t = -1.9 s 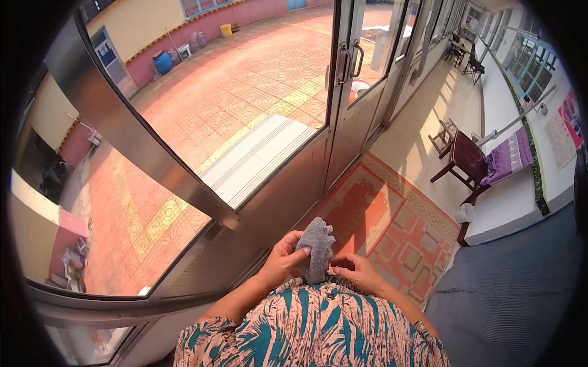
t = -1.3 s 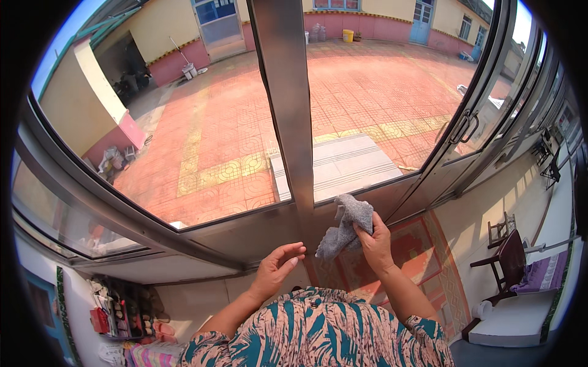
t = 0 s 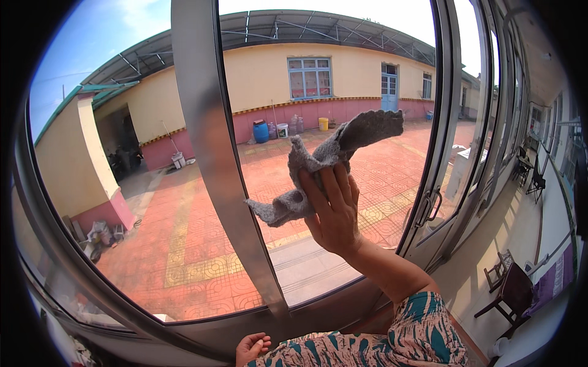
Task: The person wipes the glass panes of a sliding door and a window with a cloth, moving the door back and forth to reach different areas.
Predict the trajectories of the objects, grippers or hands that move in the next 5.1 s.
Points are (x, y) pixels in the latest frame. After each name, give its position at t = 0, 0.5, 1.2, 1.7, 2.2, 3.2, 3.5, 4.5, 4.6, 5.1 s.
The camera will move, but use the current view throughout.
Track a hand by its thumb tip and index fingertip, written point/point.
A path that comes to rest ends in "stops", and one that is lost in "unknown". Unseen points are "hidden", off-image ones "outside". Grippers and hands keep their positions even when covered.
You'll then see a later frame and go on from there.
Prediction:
gray cleaning cloth: (322, 161) (284, 53) (304, 27) (417, 171) (387, 255) (387, 266) (375, 271) (317, 337) (316, 336) (289, 338)
left hand: (258, 339)/(260, 334) (278, 337)/(278, 331) (270, 338)/(271, 333) (278, 347)/(279, 342) (279, 352)/(281, 347) (286, 359)/(287, 354) (290, 357)/(291, 352) (320, 332)/(313, 318) (310, 332)/(306, 322) (282, 333)/(280, 326)
right hand: (308, 206)/(302, 175) (266, 110)/(258, 59) (308, 54)/(314, 17) (401, 187)/(419, 163) (373, 255)/(388, 246) (383, 267)/(379, 259) (369, 280)/(375, 265) (321, 328)/(314, 322) (332, 312)/(321, 304) (371, 307)/(363, 299)

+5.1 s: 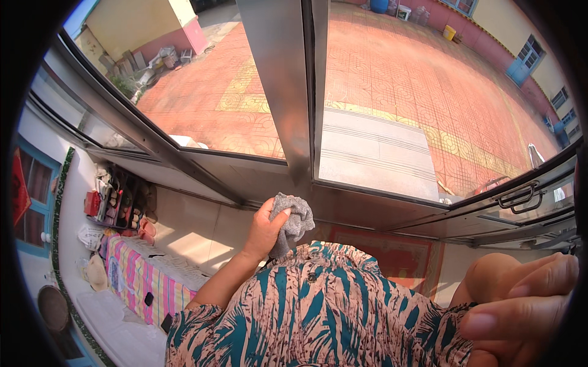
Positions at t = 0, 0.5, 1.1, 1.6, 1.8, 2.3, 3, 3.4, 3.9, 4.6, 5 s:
gray cleaning cloth: (292, 218) (319, 211) (378, 211) (485, 211) (488, 212) (511, 167) hidden hidden outside hidden hidden
left hand: (288, 209)/(291, 200) (314, 205)/(317, 193) (268, 165)/(247, 138) (287, 170)/(274, 142) (287, 169)/(274, 142) (280, 153)/(276, 147) (300, 159)/(292, 148) (307, 159)/(291, 147) (315, 159)/(305, 152) (294, 158)/(292, 160) (300, 160)/(299, 159)
right hand: (410, 297)/(417, 288) (473, 330)/(505, 314) (384, 214)/(391, 200) (495, 209)/(520, 210) (496, 211)/(518, 214) (487, 160)/(514, 159) unknown

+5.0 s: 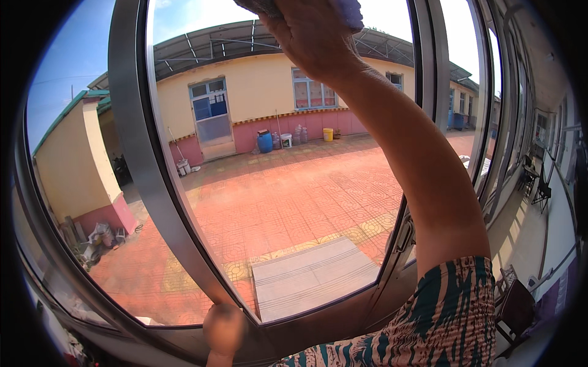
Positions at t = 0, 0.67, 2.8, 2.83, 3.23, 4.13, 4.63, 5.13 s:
gray cleaning cloth: (317, 7) (376, 258) (307, 318) (300, 322) (285, 329) (305, 204) (317, 302) (323, 303)
left hand: (235, 314)/(234, 314) (237, 309)/(227, 303) (245, 310)/(234, 303) (249, 310)/(237, 303) (265, 312)/(252, 305) (282, 329)/(270, 302) (285, 330)/(274, 302) (292, 332)/(280, 302)
right hand: (265, 23)/outside (362, 267)/(381, 248) (316, 326)/(318, 309) (312, 329)/(313, 312) (289, 337)/(290, 322) (302, 229)/(310, 202) (326, 304)/(318, 293) (332, 302)/(333, 290)

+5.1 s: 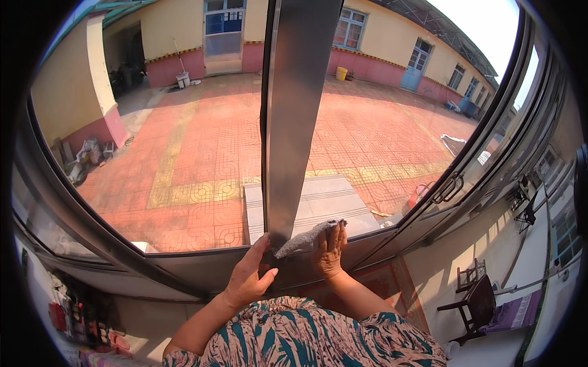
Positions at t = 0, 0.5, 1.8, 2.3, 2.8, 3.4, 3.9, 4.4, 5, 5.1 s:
gray cleaning cloth: (308, 240) (386, 166) (265, 205) outside (403, 94) (398, 184) (345, 240) (321, 255) (279, 175) (264, 92)
left hand: (273, 270)/(265, 234) (264, 270)/(254, 235) (248, 246)/(238, 236) (249, 248)/(238, 239) (241, 251)/(230, 241) (241, 250)/(227, 239) (329, 282)/(311, 244) (322, 268)/(302, 237) (278, 193)/(280, 162) (274, 122)/(268, 69)
right hand: (317, 241)/(321, 229) (367, 183)/(404, 162) (287, 197)/(264, 185) unknown

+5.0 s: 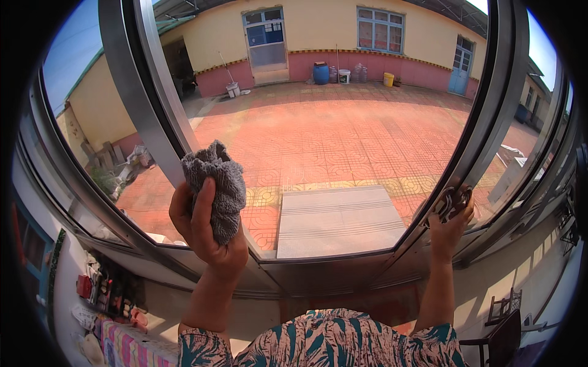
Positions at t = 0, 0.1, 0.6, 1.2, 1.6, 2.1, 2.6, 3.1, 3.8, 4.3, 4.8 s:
gray cleaning cloth: (219, 186) (183, 118) (274, 218) outside outside (233, 7) (482, 19) hidden hidden hidden (490, 9)
left hand: (231, 203)/(204, 176) (210, 139)/(170, 102) (287, 234)/(281, 214) unknown
right hand: (439, 212)/(472, 191) (438, 211)/(471, 190) (438, 215)/(472, 192) (433, 217)/(470, 196) (426, 221)/(467, 199) (422, 222)/(461, 199) (421, 220)/(463, 196) (418, 224)/(458, 198) (423, 224)/(461, 199) (416, 229)/(455, 204) (423, 223)/(461, 199)

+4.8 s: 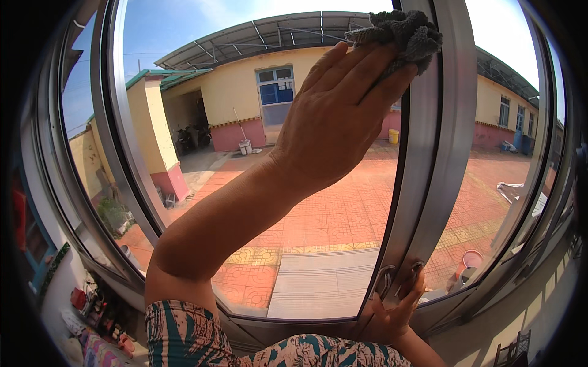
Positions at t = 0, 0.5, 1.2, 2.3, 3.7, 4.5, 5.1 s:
gray cleaning cloth: (401, 40) (362, 304) (244, 315) (235, 313) (200, 258) (225, 300) (177, 123)
left hand: (381, 104)/(413, 72) (345, 318)/(358, 312) (242, 332)/(243, 322) (241, 318)/(225, 313) (227, 263)/(180, 249) (241, 293)/(204, 282) (190, 138)/(157, 101)

